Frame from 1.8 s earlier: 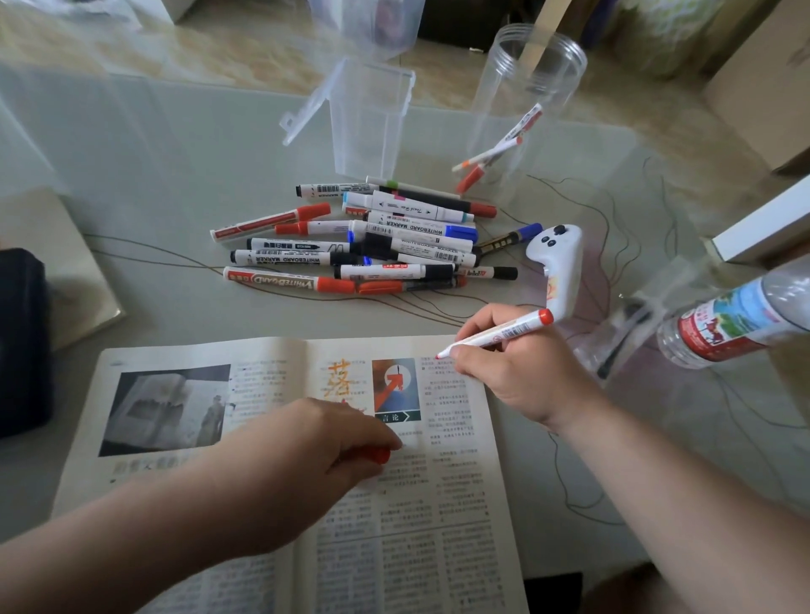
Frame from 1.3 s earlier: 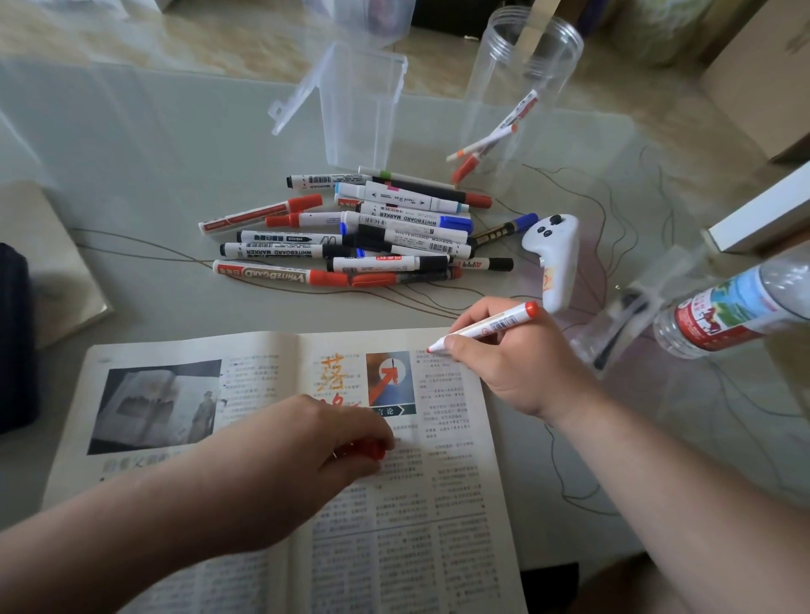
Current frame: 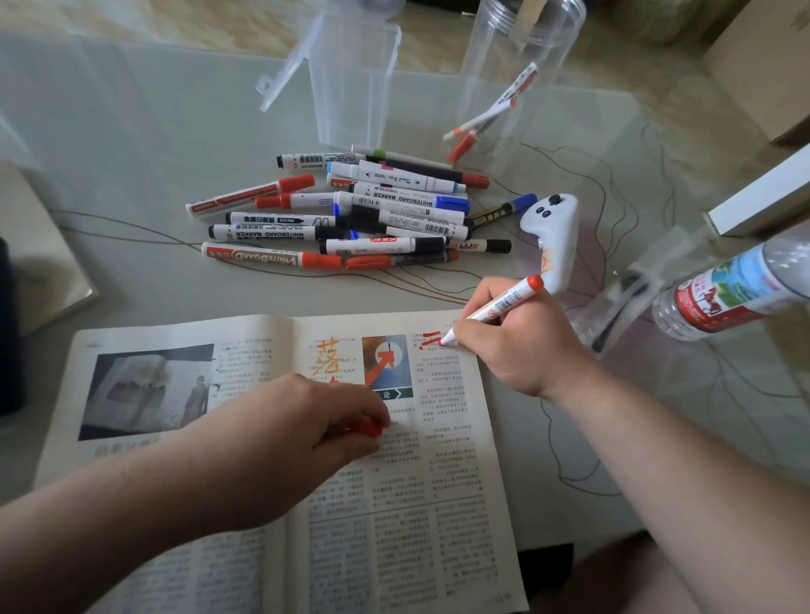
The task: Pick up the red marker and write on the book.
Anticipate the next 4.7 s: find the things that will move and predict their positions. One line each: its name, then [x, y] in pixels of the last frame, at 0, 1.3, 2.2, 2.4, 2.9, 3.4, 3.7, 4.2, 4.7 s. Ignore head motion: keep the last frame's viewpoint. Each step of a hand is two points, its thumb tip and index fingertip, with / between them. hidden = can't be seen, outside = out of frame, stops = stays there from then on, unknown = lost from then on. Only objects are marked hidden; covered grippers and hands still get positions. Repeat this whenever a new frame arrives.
slim white marker with red end: [495, 308] [486, 314] [484, 319] [484, 320] [494, 310] [494, 316] [490, 320] [500, 306] [482, 344]
small red marker cap: [364, 428] [369, 432] [371, 432] [371, 432] [372, 430] [373, 430] [372, 427] [364, 380] [385, 384]
left hand: [384, 434]/[393, 416] [388, 438]/[396, 418] [390, 438]/[395, 418] [391, 438]/[397, 418] [389, 436]/[394, 417] [390, 438]/[395, 421] [391, 434]/[400, 417] [378, 410]/[369, 377] [399, 414]/[402, 406]
right hand: [455, 325]/[469, 332] [446, 333]/[462, 340] [438, 342]/[456, 343] [439, 347]/[458, 347] [452, 333]/[470, 336] [450, 341]/[469, 343] [448, 346]/[465, 348] [453, 329]/[455, 334] [408, 385]/[420, 378]

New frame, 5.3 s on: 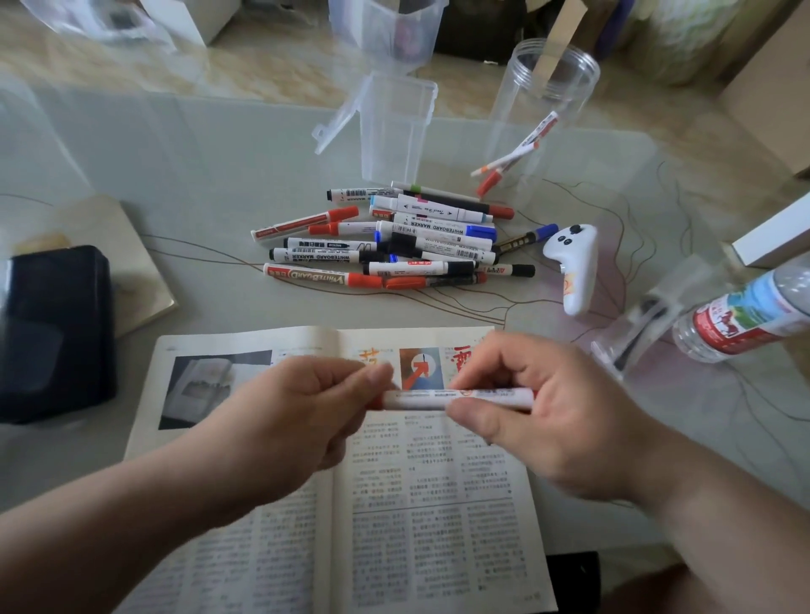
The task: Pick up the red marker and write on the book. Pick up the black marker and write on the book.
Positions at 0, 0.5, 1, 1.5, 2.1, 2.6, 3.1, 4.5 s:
slim white marker with red end: [449, 400] [400, 397] [454, 310] [583, 127] [512, 138] stops
small red marker cap: [376, 400] [422, 320] [470, 239] [517, 157] [483, 167] stops
white marker with black end: [443, 249] [443, 249] [443, 249] [443, 249] [443, 249] [433, 249] [435, 256] [443, 367]
left hand: [386, 366]/[391, 414] [365, 308]/[337, 383] [399, 291]/[395, 318] [413, 279]/[350, 347] [394, 307]/[356, 340] [391, 373]/[324, 399] [384, 376]/[320, 402] [413, 391]/[404, 415]
right hand: [454, 406]/[463, 403] [408, 399]/[429, 417] [437, 310]/[436, 316] [607, 84]/[608, 98] [556, 135]/[554, 129] [438, 261]/[451, 239] [441, 270]/[450, 254] [443, 388]/[427, 370]

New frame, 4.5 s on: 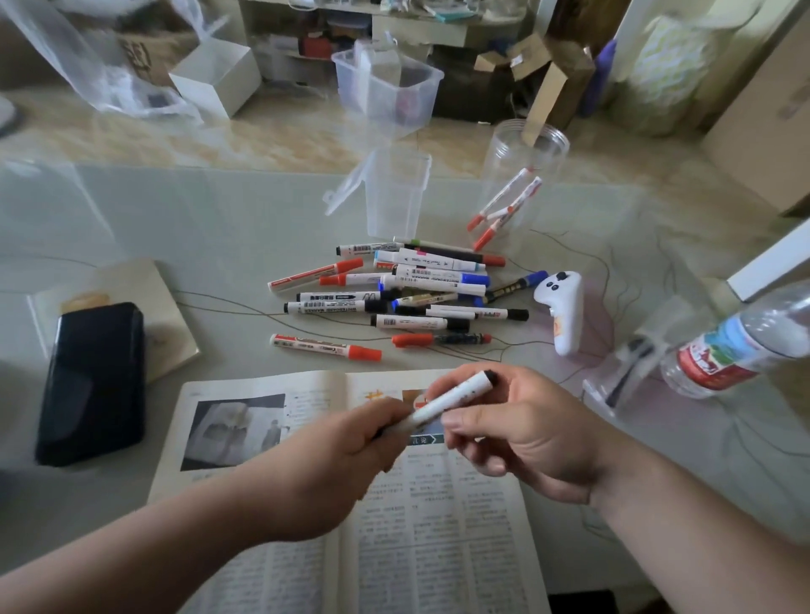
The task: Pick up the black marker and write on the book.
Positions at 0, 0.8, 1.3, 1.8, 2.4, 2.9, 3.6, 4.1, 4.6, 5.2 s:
white marker with black end: [440, 405] [575, 334] [515, 404] [507, 407] [508, 404] [508, 409] [506, 409] [530, 388] [518, 397] [523, 393]
left hand: [414, 428]/[406, 450] [444, 554]/[459, 438] [435, 572]/[458, 446] [437, 572]/[460, 445] [439, 571]/[461, 443] [437, 572]/[459, 443] [437, 571]/[458, 443] [435, 564]/[455, 440] [433, 538]/[448, 446] [415, 479]/[417, 452]
right hand: [440, 425]/[425, 408] [545, 327]/[554, 338] [486, 416]/[489, 416] [472, 418]/[486, 422] [473, 414]/[489, 419] [472, 426]/[494, 427] [469, 423]/[489, 427] [497, 398]/[507, 406] [485, 406]/[502, 414] [488, 403]/[496, 409]

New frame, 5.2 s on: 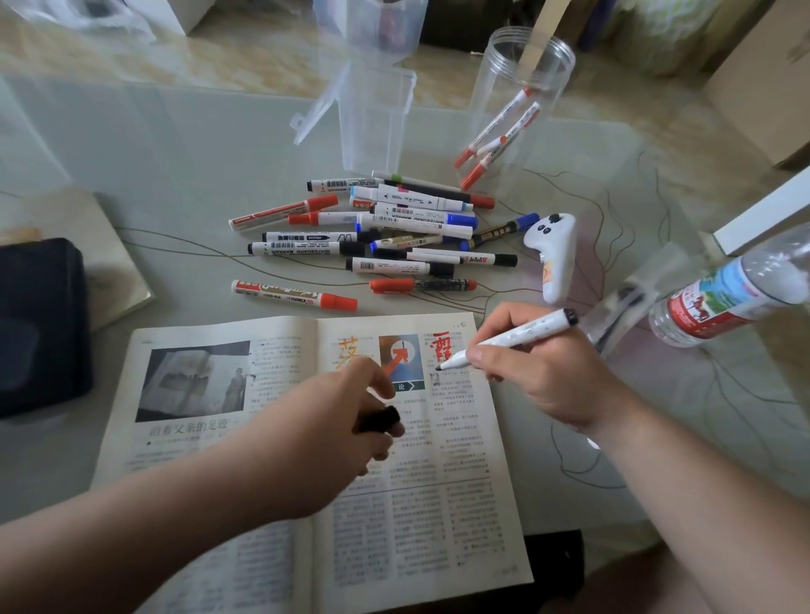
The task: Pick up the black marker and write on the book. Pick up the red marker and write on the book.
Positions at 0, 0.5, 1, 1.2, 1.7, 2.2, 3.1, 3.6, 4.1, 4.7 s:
white marker with black end: [509, 339] [507, 345] [512, 341] [489, 354] [419, 363] [374, 367] hidden outside hidden hidden
black marker cap: [378, 419] [404, 401] [404, 378] hidden hidden hidden outside hidden hidden hidden
left hand: [390, 429]/[393, 402] [422, 422]/[419, 413] [426, 387]/[416, 432] [417, 381]/[414, 425] [362, 304]/[339, 371] [326, 282]/[337, 355] outside outside outside [506, 389]/[477, 436]
right hand: [471, 350]/[479, 356] [460, 361]/[466, 365] [468, 352]/[456, 344] [444, 377]/[424, 354] [443, 379]/[450, 359] [415, 370]/[439, 385] unknown

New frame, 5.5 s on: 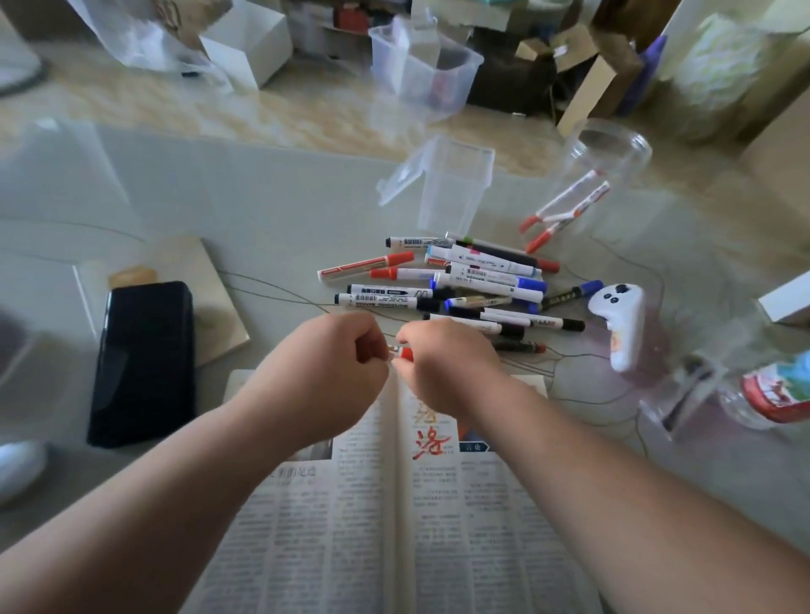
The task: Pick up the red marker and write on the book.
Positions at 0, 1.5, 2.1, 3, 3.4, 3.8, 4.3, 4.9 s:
red and white whiteboard marker: [395, 352] [658, 447] [581, 422] [577, 424] [584, 426] [578, 431] [585, 431] [596, 422]
large red marker cap: [406, 353] hidden [469, 515] stops
left hand: [370, 358]/[384, 361] [576, 503]/[540, 470] [533, 529]/[511, 455] [533, 534]/[513, 453] stops
right hand: [394, 346]/[403, 346] [591, 444]/[597, 458] [533, 431]/[538, 430] [530, 427]/[542, 431] [532, 431]/[547, 436] [530, 433]/[543, 440] [539, 433]/[547, 437] [547, 427]/[555, 432]

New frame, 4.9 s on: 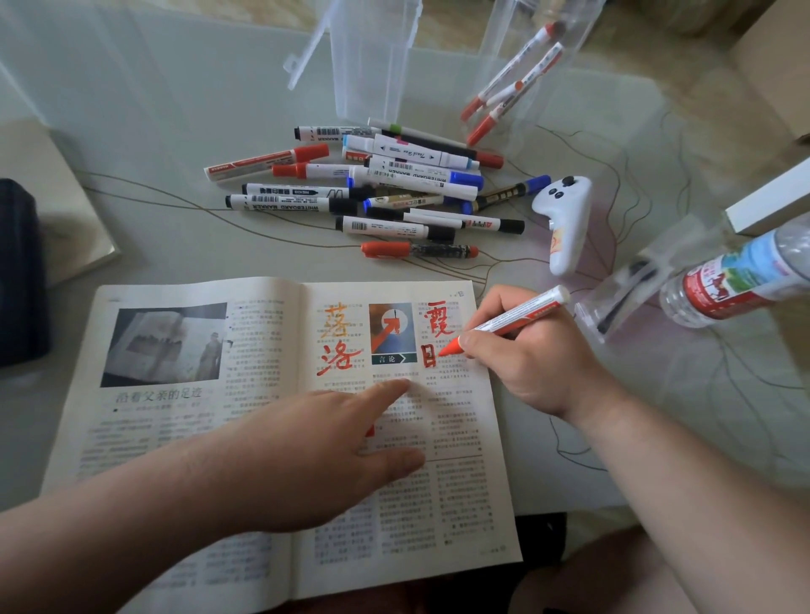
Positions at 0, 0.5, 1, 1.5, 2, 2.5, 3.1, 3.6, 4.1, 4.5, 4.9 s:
red and white whiteboard marker: [506, 320] [506, 321] [510, 320] [518, 315] [506, 327] [508, 330] [506, 333] [514, 324] [507, 339] [531, 315] [514, 292]
large red marker cap: [370, 432] [371, 430] [371, 431] [371, 431] [371, 431] [372, 432] [372, 433] [372, 432] [373, 432] [372, 400] [377, 354]
left hand: [429, 444]/[424, 362] [431, 442]/[429, 364] [430, 445]/[427, 364] [430, 447]/[429, 363] [430, 448]/[427, 364] [430, 448]/[428, 368] [431, 448]/[429, 366] [433, 447]/[430, 365] [426, 429]/[426, 370] [379, 395]/[386, 385] [390, 373]/[377, 348]
right hand: [463, 333]/[473, 338] [461, 331]/[464, 334] [465, 331]/[473, 338] [468, 329]/[485, 336] [460, 338]/[472, 343] [457, 344]/[473, 348] [459, 348]/[476, 352] [466, 341]/[483, 347] [465, 358]/[478, 361] [481, 333]/[486, 339] [456, 313]/[455, 309]

